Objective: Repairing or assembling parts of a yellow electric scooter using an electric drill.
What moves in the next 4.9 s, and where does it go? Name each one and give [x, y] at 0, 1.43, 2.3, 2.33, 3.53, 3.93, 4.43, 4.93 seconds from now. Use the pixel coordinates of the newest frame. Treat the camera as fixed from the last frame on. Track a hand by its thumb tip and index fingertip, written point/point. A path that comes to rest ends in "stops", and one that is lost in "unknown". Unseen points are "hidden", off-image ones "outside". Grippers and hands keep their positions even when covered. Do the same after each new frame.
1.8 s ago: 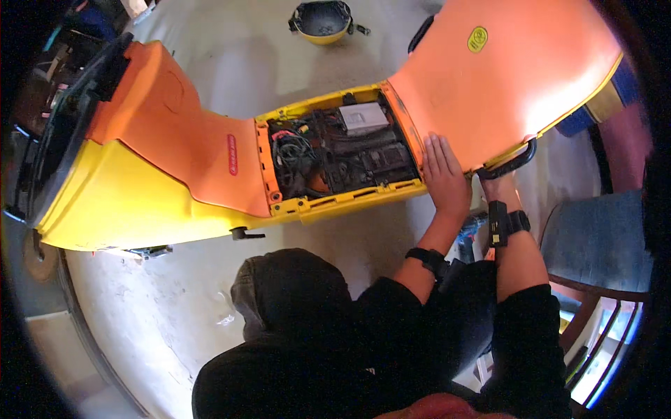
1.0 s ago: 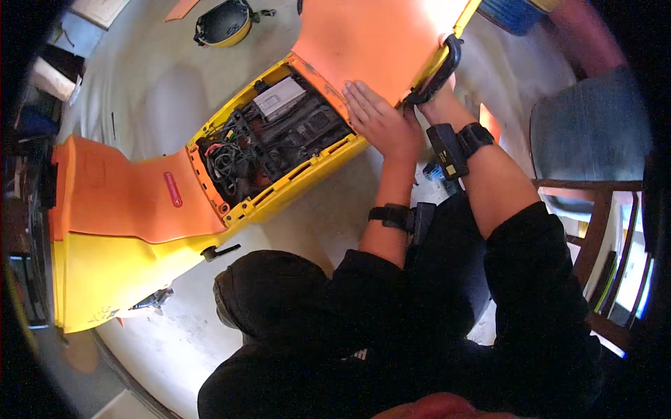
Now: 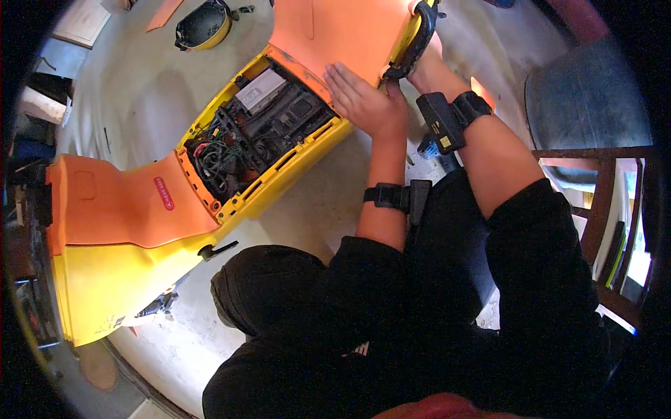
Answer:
orange scooter leg shield panel: [346, 23] outside outside outside outside outside outside outside
left hand: [392, 72]/[332, 63] [432, 57]/[332, 32] [392, 59]/[343, 36] [391, 60]/[342, 36] [396, 63]/[341, 34] [424, 57]/[340, 33] [424, 50]/[343, 18] [432, 52]/[338, 15]

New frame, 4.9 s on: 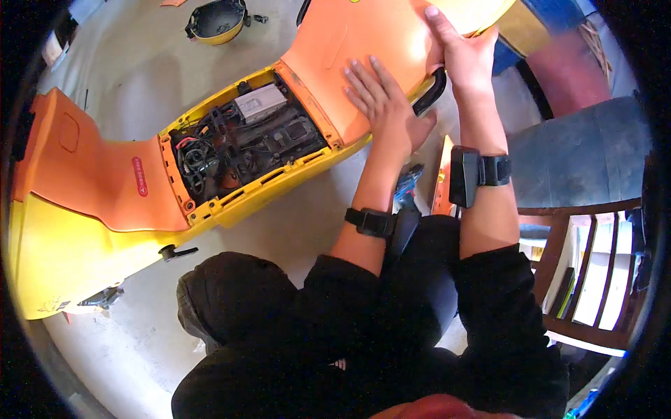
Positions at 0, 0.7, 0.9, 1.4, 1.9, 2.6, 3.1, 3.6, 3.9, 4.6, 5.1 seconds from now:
orange scooter leg shield panel: [388, 26] [382, 47] [383, 42] outside outside [406, 7] [376, 48] [372, 43] [369, 37] [356, 59] outside
left hand: [427, 113]/[364, 60] [341, 97]/[320, 79] [331, 97]/[316, 88] [363, 85]/[333, 81] [363, 83]/[334, 77] [373, 82]/[341, 78] [364, 80]/[338, 77] [342, 75]/[329, 71] [336, 78]/[325, 74] [309, 94]/[308, 91] [324, 100]/[299, 98]
right hand: [425, 8]/[463, 6] [403, 41]/[459, 35] [409, 40]/[458, 33] [435, 54]/[440, 46] [425, 49]/[438, 46] [415, 54]/[432, 47] [436, 48]/[428, 48] [457, 50]/[429, 40] [450, 52]/[424, 47] [461, 50]/[435, 55] [458, 60]/[427, 60]

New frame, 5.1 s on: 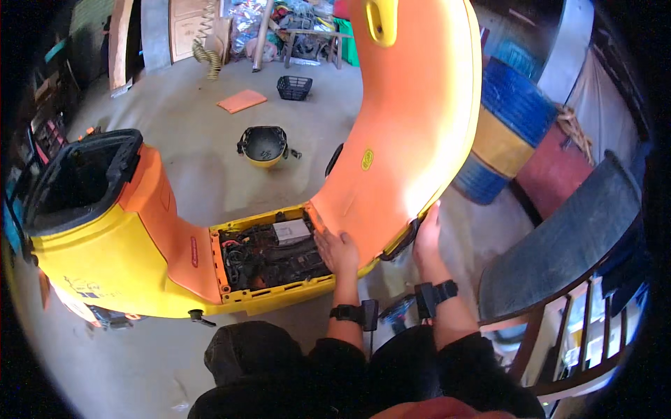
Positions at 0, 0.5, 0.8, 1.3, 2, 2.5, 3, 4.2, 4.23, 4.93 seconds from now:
orange scooter leg shield panel: [414, 131] [415, 118] [415, 118] [413, 122] [413, 121] [414, 124] [415, 128] [394, 179] [393, 181] [369, 193]
left hand: [337, 233]/[319, 229] [343, 232]/[326, 226] [342, 233]/[325, 227] [340, 233]/[326, 227] [338, 232]/[325, 227] [340, 234]/[327, 228] [347, 228]/[331, 224] [373, 226]/[351, 217] [375, 227]/[352, 217] [391, 241]/[366, 215]
right hand: [435, 200]/[415, 202] [440, 197]/[420, 201] [440, 197]/[421, 203] [439, 197]/[419, 203] [438, 198]/[419, 202] [438, 198]/[419, 204] [403, 200]/[422, 191] [436, 199]/[420, 201] [440, 200]/[421, 201] [431, 198]/[413, 205]

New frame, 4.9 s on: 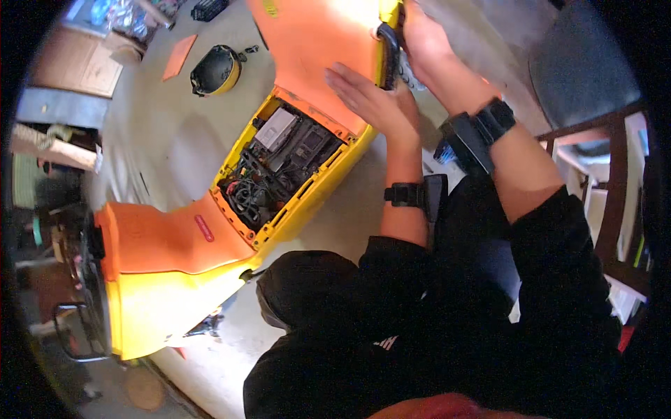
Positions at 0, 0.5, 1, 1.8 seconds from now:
orange scooter leg shield panel: [320, 37] [318, 18] [324, 21] [321, 44]
right hand: outside/[393, 16] outside/[386, 10] outside/[388, 11] [374, 3]/[374, 5]

